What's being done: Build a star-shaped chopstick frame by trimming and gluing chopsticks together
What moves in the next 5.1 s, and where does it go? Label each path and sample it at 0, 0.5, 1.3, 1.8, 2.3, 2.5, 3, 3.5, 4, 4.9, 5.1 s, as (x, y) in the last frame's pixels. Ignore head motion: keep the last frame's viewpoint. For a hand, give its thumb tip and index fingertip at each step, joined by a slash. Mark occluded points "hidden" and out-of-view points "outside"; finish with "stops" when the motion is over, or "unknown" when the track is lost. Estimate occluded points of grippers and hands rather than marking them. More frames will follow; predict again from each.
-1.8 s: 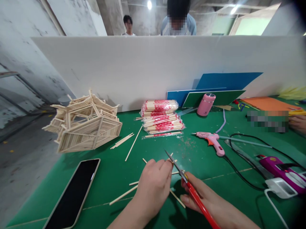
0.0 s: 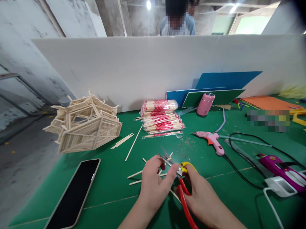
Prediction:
red and yellow scissors: (181, 177) (185, 176) (187, 182) (187, 184) (185, 184) (186, 185) (186, 184) (186, 181) (186, 185) (193, 164) (187, 149)
long wooden chopstick: (149, 168) (152, 167) (147, 175) (145, 180) (144, 179) (144, 180) (145, 180) (148, 179) (150, 181) (137, 178) (136, 179)
left hand: (174, 165)/(170, 170) (171, 169)/(176, 169) (168, 170)/(173, 175) (167, 171)/(172, 175) (166, 170)/(172, 172) (167, 170)/(171, 174) (167, 170)/(171, 174) (169, 168)/(174, 176) (169, 169)/(176, 175) (161, 167)/(164, 169) (160, 167)/(164, 167)
right hand: (179, 186)/(179, 176) (180, 188)/(182, 174) (181, 197)/(179, 177) (187, 204)/(180, 188) (181, 202)/(177, 185) (180, 202)/(180, 188) (182, 199)/(181, 185) (181, 196)/(180, 177) (184, 198)/(183, 185) (196, 168)/(197, 159) (189, 153)/(192, 145)

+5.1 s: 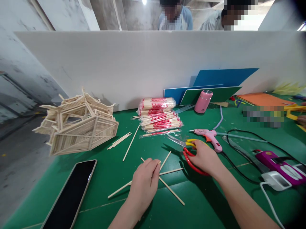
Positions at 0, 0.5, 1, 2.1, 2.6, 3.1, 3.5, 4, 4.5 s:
red and yellow scissors: (186, 147) (181, 143) stops
long wooden chopstick: (134, 180) (134, 181) (128, 181) (122, 182) (127, 184) (129, 189) (130, 187) stops
tiny chopstick piece: hidden (211, 164) (209, 165) (160, 154) (157, 176) (154, 181) (156, 178) stops
left hand: (159, 167)/(163, 167) (158, 166)/(161, 166) (151, 169)/(154, 163) (148, 168)/(151, 163) (149, 179)/(151, 181) (154, 191)/(154, 193) (153, 189)/(157, 181) (153, 189)/(157, 184) (152, 189)/(157, 184)
right hand: (187, 151)/(190, 143) (186, 144)/(182, 133) (211, 166)/(212, 167) (161, 156)/(159, 154) (162, 183)/(157, 176) (160, 182)/(154, 176) (162, 180)/(156, 179) (162, 181)/(158, 180) (162, 181)/(159, 183)

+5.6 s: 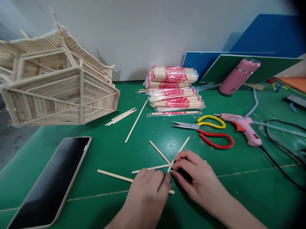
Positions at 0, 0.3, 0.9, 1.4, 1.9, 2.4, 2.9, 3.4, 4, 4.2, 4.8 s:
red and yellow scissors: (201, 129) (201, 129) (201, 129) (201, 129) (201, 129) (201, 129) (201, 129) (202, 128) (198, 132) (208, 126) (199, 172)
long wooden chopstick: (135, 182) (135, 182) (125, 178) (116, 161) stops
tiny chopstick piece: (171, 170) (171, 170) (172, 170) (172, 165) (172, 166) (190, 172) (193, 183) (180, 160) (163, 147) (165, 146) (174, 154)
left hand: (165, 183)/(169, 179) (164, 183)/(169, 176) (160, 173)/(158, 166) (144, 153)/(147, 156) (158, 162)/(161, 166) (193, 175)/(194, 200) (200, 185)/(194, 199) (184, 161)/(180, 170) (163, 147)/(164, 154) (164, 146)/(165, 153) (173, 155)/(175, 157)
right hand: (178, 172)/(174, 174) (177, 172)/(174, 174) (180, 173)/(175, 172) (179, 173)/(174, 175) (180, 172)/(175, 177) (198, 177)/(195, 181) (202, 185)/(192, 186) (219, 139)/(212, 126) (214, 131)/(211, 132) (227, 128)/(222, 125) (211, 214)/(206, 164)

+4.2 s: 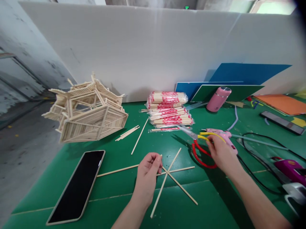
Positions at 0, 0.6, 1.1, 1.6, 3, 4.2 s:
red and yellow scissors: (198, 139) (190, 178) (188, 181) (190, 184) (191, 188) (192, 193)
tiny chopstick piece: (161, 156) (166, 161) (168, 166) (169, 168) (171, 174) (173, 176)
left hand: (161, 156)/(161, 161) (166, 161)/(167, 163) (169, 167)/(170, 170) (170, 168)/(170, 171) (173, 174)/(172, 181) (174, 176)/(176, 182)
right hand: (208, 142)/(206, 140) (194, 205)/(191, 170) (193, 212)/(187, 171) (189, 205)/(186, 180) (192, 207)/(187, 179) (196, 212)/(189, 188)

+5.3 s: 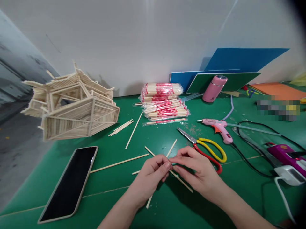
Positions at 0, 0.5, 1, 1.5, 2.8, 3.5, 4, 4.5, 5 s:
tiny chopstick piece: (172, 163) (165, 168) (162, 169) (163, 166) stops
left hand: (171, 162)/(170, 172) (162, 168)/(164, 170) (160, 175)/(162, 175) (161, 174)/(164, 175) (160, 180)/(164, 171) (160, 179)/(162, 174) stops
right hand: (179, 168)/(170, 163) (171, 170)/(167, 170) (168, 170)/(165, 170) (167, 166)/(166, 168) (167, 167)/(165, 168) (167, 168)/(163, 170) stops

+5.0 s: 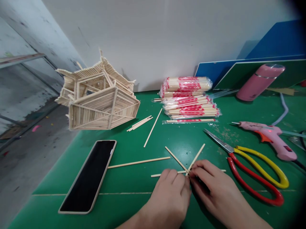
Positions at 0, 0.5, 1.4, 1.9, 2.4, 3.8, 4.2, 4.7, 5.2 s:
left hand: (187, 192)/(188, 183) (185, 192)/(189, 185) (186, 191)/(190, 181) (185, 192)/(189, 181) (185, 192)/(189, 182) (190, 187)/(191, 180) (190, 188)/(190, 180) (188, 187)/(185, 192) (185, 185)/(185, 191)
right hand: (197, 180)/(189, 179) (198, 179)/(192, 178) (197, 178)/(193, 180) (197, 178)/(194, 180) (198, 178)/(194, 180) (198, 177)/(194, 181) (198, 178)/(194, 180) (198, 181)/(190, 177) (197, 176)/(193, 180)

